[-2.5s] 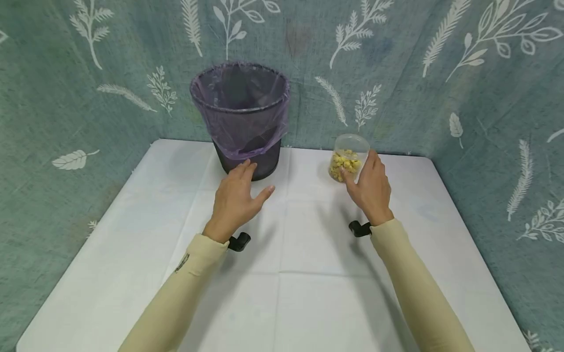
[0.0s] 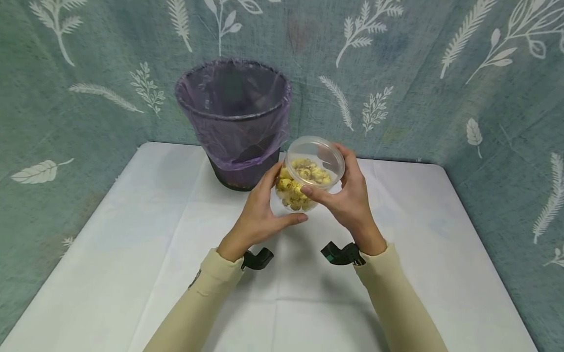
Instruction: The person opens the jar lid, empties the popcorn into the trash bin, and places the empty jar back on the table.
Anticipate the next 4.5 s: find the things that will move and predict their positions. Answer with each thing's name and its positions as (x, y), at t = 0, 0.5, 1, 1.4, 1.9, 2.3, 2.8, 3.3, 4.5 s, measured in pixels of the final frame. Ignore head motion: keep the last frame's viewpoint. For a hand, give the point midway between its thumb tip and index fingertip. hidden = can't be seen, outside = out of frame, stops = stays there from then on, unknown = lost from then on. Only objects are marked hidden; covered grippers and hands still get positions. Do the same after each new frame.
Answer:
clear plastic jar: (305, 178) (300, 183) (305, 190) (309, 203) (291, 176) (297, 179) (310, 205) (292, 174) (308, 198)
clear round jar lid: (315, 162) (307, 168) (312, 174) (316, 186) (297, 157) (303, 161) (315, 185) (297, 156) (313, 177)
yellow popcorn: (300, 185) (296, 190) (301, 198) (304, 211) (288, 185) (292, 188) (305, 213) (288, 185) (304, 208)
left hand: (285, 188) (287, 190) (290, 199) (291, 210) (280, 186) (284, 189) (291, 211) (281, 186) (292, 204)
right hand: (305, 166) (297, 170) (303, 174) (309, 182) (308, 164) (308, 164) (322, 175) (312, 161) (325, 170)

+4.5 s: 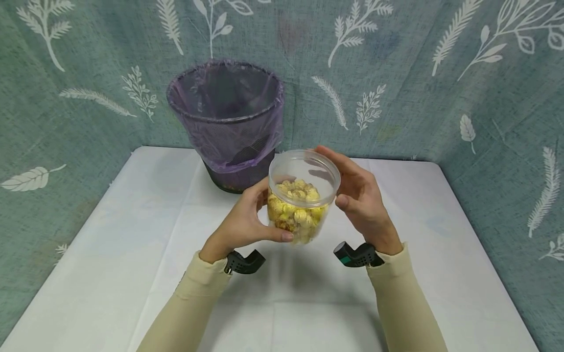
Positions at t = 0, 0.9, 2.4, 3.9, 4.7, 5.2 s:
clear plastic jar: (300, 198) (301, 195) (293, 181) (299, 188) (291, 189) (286, 186)
clear round jar lid: (304, 177) (306, 173) (300, 162) (309, 169) (370, 156) (354, 192)
yellow popcorn: (297, 208) (296, 205) (288, 192) (292, 198) (289, 197) (283, 193)
left hand: (285, 204) (284, 202) (280, 192) (284, 199) (275, 196) (270, 194)
right hand: (316, 170) (310, 169) (307, 163) (305, 164) (363, 155) (349, 180)

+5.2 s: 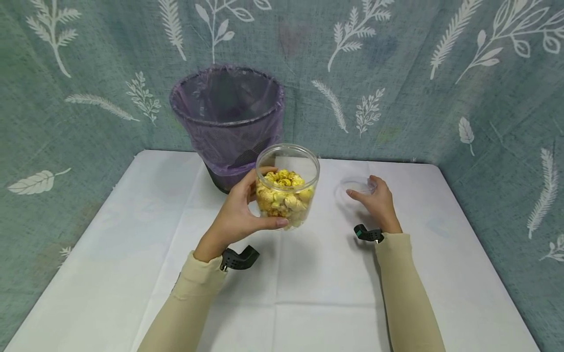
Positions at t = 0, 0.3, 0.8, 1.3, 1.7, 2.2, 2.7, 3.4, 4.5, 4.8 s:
clear plastic jar: (286, 188) (284, 186) (279, 183) (270, 179) (269, 181) (261, 180) (250, 175) (253, 176) (207, 69) (207, 53)
yellow popcorn: (284, 195) (282, 194) (276, 190) (268, 187) (266, 190) (258, 189) (248, 185) (251, 186) (203, 81) (201, 64)
left hand: (271, 195) (268, 194) (264, 192) (254, 189) (252, 190) (244, 189) (235, 185) (237, 186) (191, 80) (189, 59)
right hand: (349, 182) (347, 188) (346, 191) (345, 184) (343, 149) (290, 87) (259, 91) stops

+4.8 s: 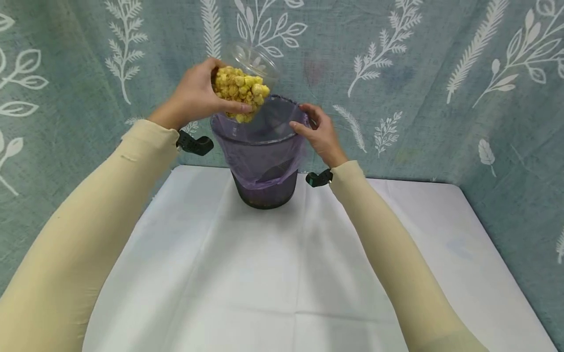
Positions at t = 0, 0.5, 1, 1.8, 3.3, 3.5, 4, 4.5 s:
clear plastic jar: (246, 84) (250, 84) (247, 92) (245, 97) (249, 101) stops
yellow popcorn: (241, 93) (242, 89) (244, 98) (244, 101) (250, 106) stops
left hand: (231, 89) (231, 89) (230, 93) (228, 94) (232, 100) stops

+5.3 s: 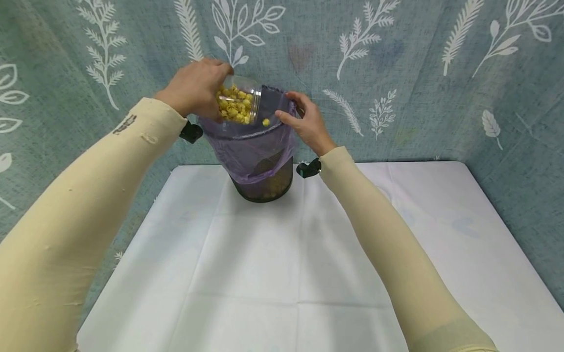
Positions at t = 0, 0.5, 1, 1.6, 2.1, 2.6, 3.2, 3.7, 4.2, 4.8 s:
clear plastic jar: (235, 100) (237, 100) (237, 103) (240, 101) (240, 102) (242, 100) (245, 99) (248, 98) (250, 97) (253, 100)
yellow popcorn: (234, 105) (236, 106) (235, 108) (240, 113) (236, 113) (239, 114) (271, 184) stops
left hand: (218, 98) (218, 98) (219, 101) (218, 98) (219, 99) (221, 94) (222, 92) (228, 80) (231, 79) (236, 82)

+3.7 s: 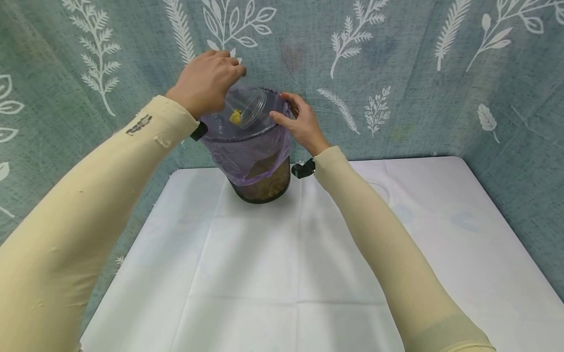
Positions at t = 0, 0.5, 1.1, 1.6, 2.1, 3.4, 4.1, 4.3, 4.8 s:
clear plastic jar: (241, 100) (243, 99) (245, 101) (246, 103) (242, 100) (234, 82) (225, 86) (225, 86) (230, 113)
left hand: (220, 83) (223, 82) (229, 85) (231, 85) (222, 85) (217, 91) (214, 92) (213, 93) (222, 125)

